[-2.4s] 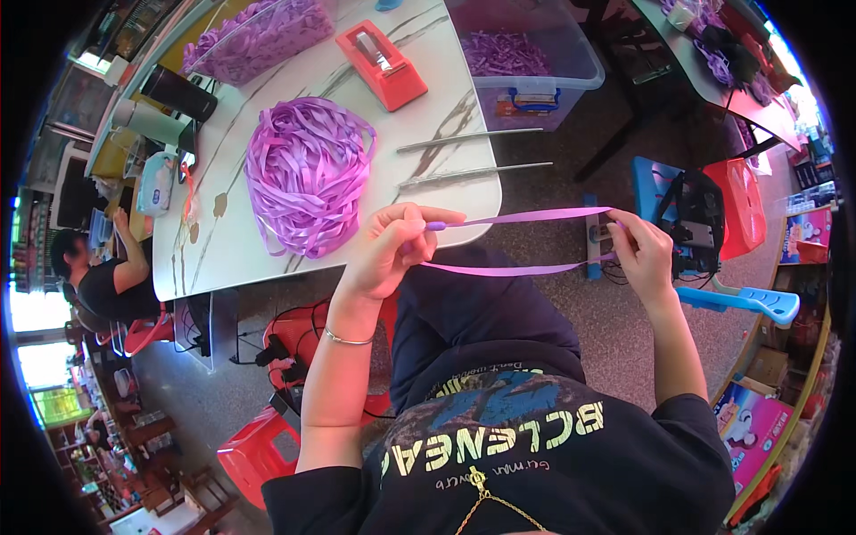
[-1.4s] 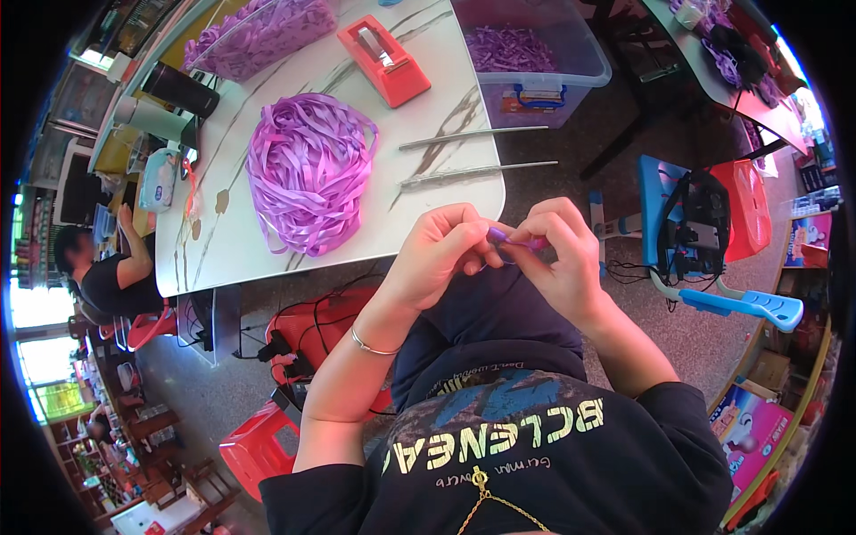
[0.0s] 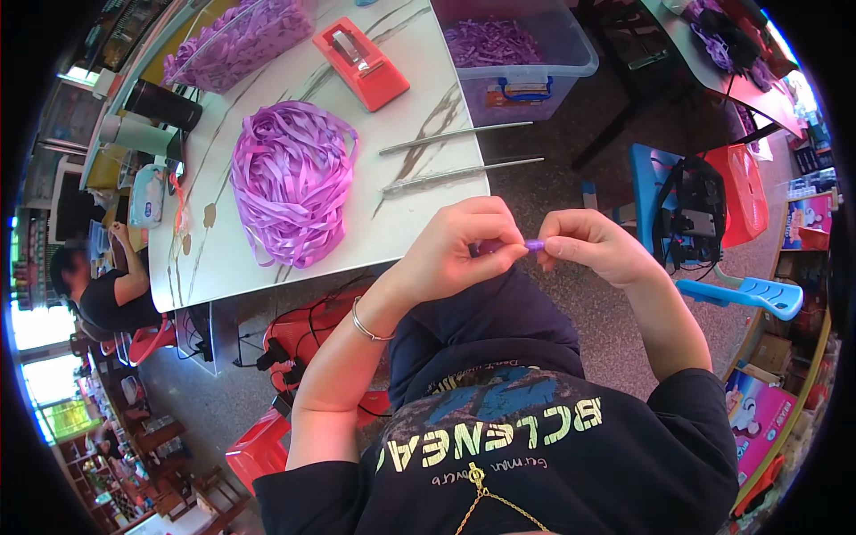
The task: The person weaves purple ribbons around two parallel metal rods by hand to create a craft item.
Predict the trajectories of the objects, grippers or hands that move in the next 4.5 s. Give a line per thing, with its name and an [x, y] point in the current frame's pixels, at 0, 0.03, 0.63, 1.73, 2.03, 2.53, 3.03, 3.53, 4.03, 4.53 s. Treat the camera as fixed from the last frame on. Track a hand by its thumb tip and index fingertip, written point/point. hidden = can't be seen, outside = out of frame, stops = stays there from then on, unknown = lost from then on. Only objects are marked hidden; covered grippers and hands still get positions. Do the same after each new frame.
purple ribbon loop: [531, 245] [535, 245] [567, 144] [517, 182] [527, 228] [527, 245] [564, 233] [494, 74] [509, 163] [518, 199]
left hand: [512, 253]/[514, 253] [515, 253]/[518, 252] [497, 111]/[494, 109] [504, 125]/[495, 126] [503, 122]/[494, 125] [503, 120]/[493, 123] [500, 121]/[490, 126] [489, 136]/[492, 134] [493, 126]/[491, 125] [498, 129]/[490, 128]
right hand: [550, 245]/[543, 258] [554, 245]/[548, 258] [570, 140]/[562, 144] [530, 234]/[522, 241] [547, 335]/[541, 336] [540, 373]/[533, 367] [615, 379]/[600, 336] outside [512, 149]/[506, 160] [545, 288]/[530, 276]

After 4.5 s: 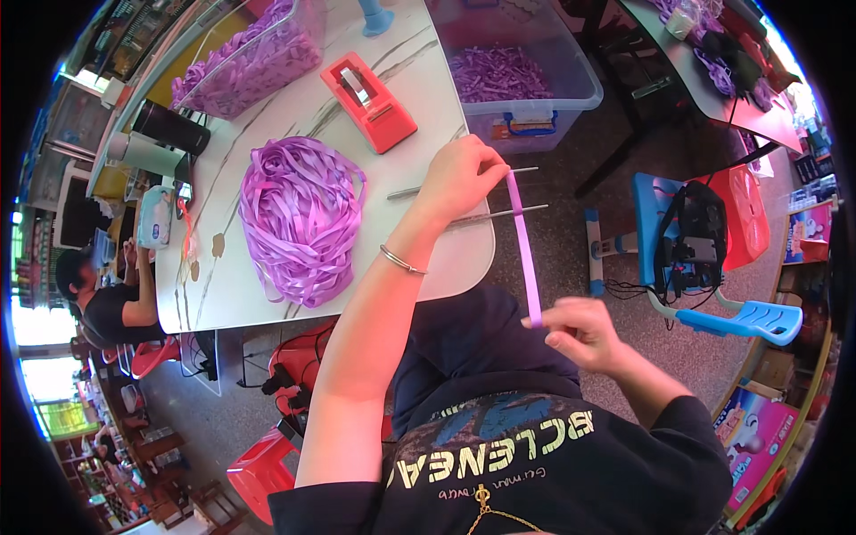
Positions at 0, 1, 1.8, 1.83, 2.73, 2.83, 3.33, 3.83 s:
purple ribbon loop: [523, 243] [517, 193] [518, 190] [516, 190] [509, 201] stops
piece of clear tape: hidden hidden hidden hidden hidden hidden [377, 95] [391, 123]
left hand: [505, 170]/[497, 169] [509, 168]/[502, 170] [475, 204]/[513, 214] [473, 207]/[515, 219] [509, 238]/[513, 251] [514, 237]/[515, 255] [516, 238]/[526, 228] [513, 233]/[512, 254]
right hand: [547, 331]/[533, 319] [518, 211]/[512, 213] [525, 217]/[521, 230] [525, 217]/[520, 230] [425, 71]/[416, 85] [398, 65]/[398, 73] [379, 96]/[388, 102] [395, 126]/[402, 128]

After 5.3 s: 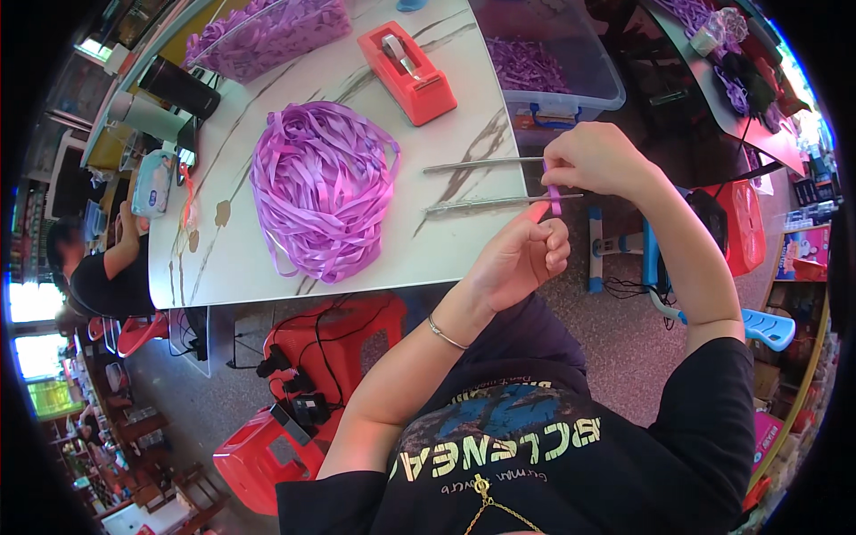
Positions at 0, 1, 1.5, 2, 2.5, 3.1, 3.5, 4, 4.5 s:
right hand: [552, 180]/[565, 174] [552, 179]/[527, 176] [550, 178]/[545, 188] [561, 175]/[556, 192] [546, 185]/[539, 191] [530, 171]/[520, 185] [554, 181]/[566, 184] [548, 181]/[547, 190] [548, 178]/[534, 170]

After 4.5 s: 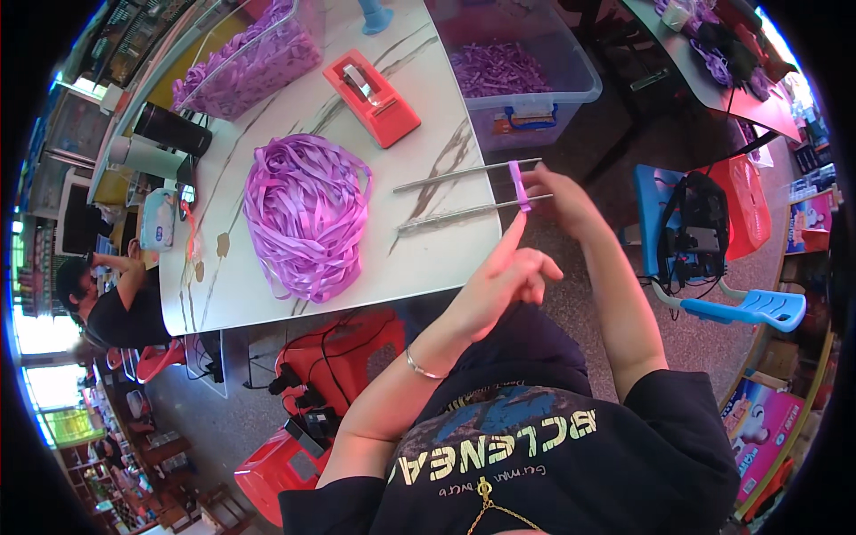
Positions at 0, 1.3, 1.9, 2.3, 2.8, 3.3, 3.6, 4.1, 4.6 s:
purple ribbon loop: [519, 186] [607, 202] hidden hidden hidden hidden hidden hidden hidden
left hand: [534, 259]/[532, 220] [476, 294]/[462, 297] [412, 263]/[404, 280] [409, 231]/[399, 243] [399, 228]/[396, 243] [398, 240]/[386, 257] [401, 238]/[383, 264] [413, 300]/[397, 320] [398, 278]/[390, 295]
right hand: [527, 181]/[515, 175] [606, 202]/[600, 200] [575, 130]/[562, 128] [594, 272]/[579, 275] [600, 293]/[591, 292] [666, 271]/[652, 262] [502, 317]/[497, 312] [478, 362]/[455, 348] [489, 357]/[476, 338]

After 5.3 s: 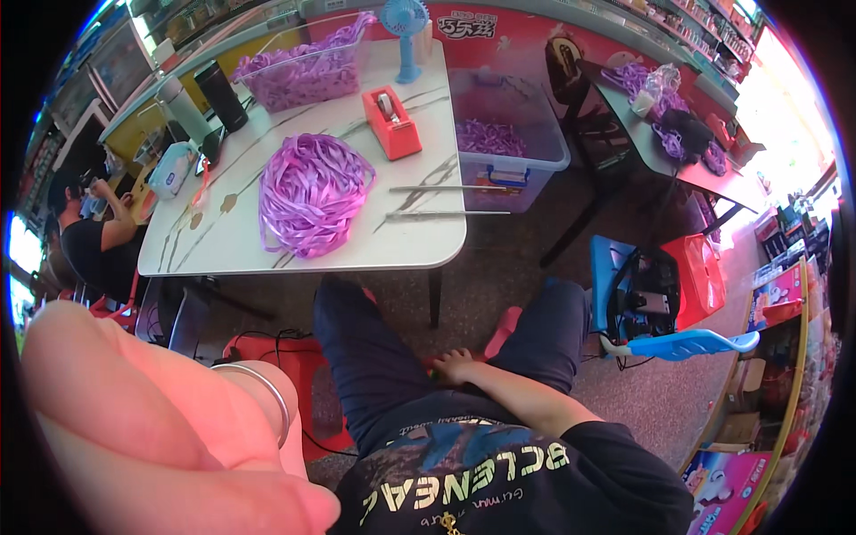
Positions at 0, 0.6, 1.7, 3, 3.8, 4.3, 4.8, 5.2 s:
purple ribbon loop: hidden hidden hidden hidden hidden [461, 311] [507, 266] [521, 266]
purple ribbon loop: hidden hidden hidden hidden hidden [461, 311] [508, 260] [521, 262]
left hand: [126, 334]/[158, 307] [336, 182]/[333, 170] [359, 204]/[348, 200] [334, 184]/[329, 187] outside [484, 244]/[500, 222] [477, 261]/[493, 238] [512, 245]/[522, 249]
right hand: [440, 383]/[432, 362] [439, 381]/[431, 362] [420, 258]/[416, 250] [417, 257]/[414, 251] [442, 240]/[438, 228] [500, 239]/[491, 218] [531, 236]/[532, 233] [530, 232]/[529, 232]

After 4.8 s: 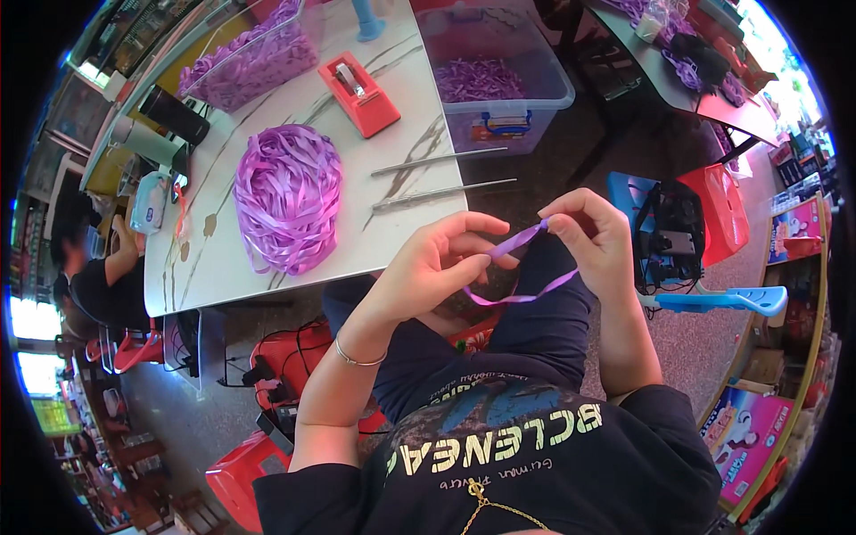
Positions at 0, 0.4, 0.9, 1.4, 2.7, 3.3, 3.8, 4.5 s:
purple ribbon loop: [522, 261] [538, 260] [548, 216] [529, 227] [518, 256] [491, 273] [513, 283] [512, 279]
purple ribbon loop: [522, 254] [538, 256] [548, 216] [529, 227] [519, 252] [491, 273] [511, 282] [512, 279]
left hand: [486, 261]/[502, 228] [525, 239]/[537, 237] [545, 220]/[553, 218] [528, 197]/[540, 201] [427, 250]/[434, 264] [454, 279]/[472, 259] [466, 293]/[494, 271] [477, 284]/[493, 269]
right hand: [547, 221]/[548, 217] [545, 218]/[544, 214] [544, 241]/[538, 219] [536, 284]/[533, 260] [599, 267]/[600, 250] [557, 266]/[549, 251] [519, 279]/[511, 302] [518, 280]/[512, 284]

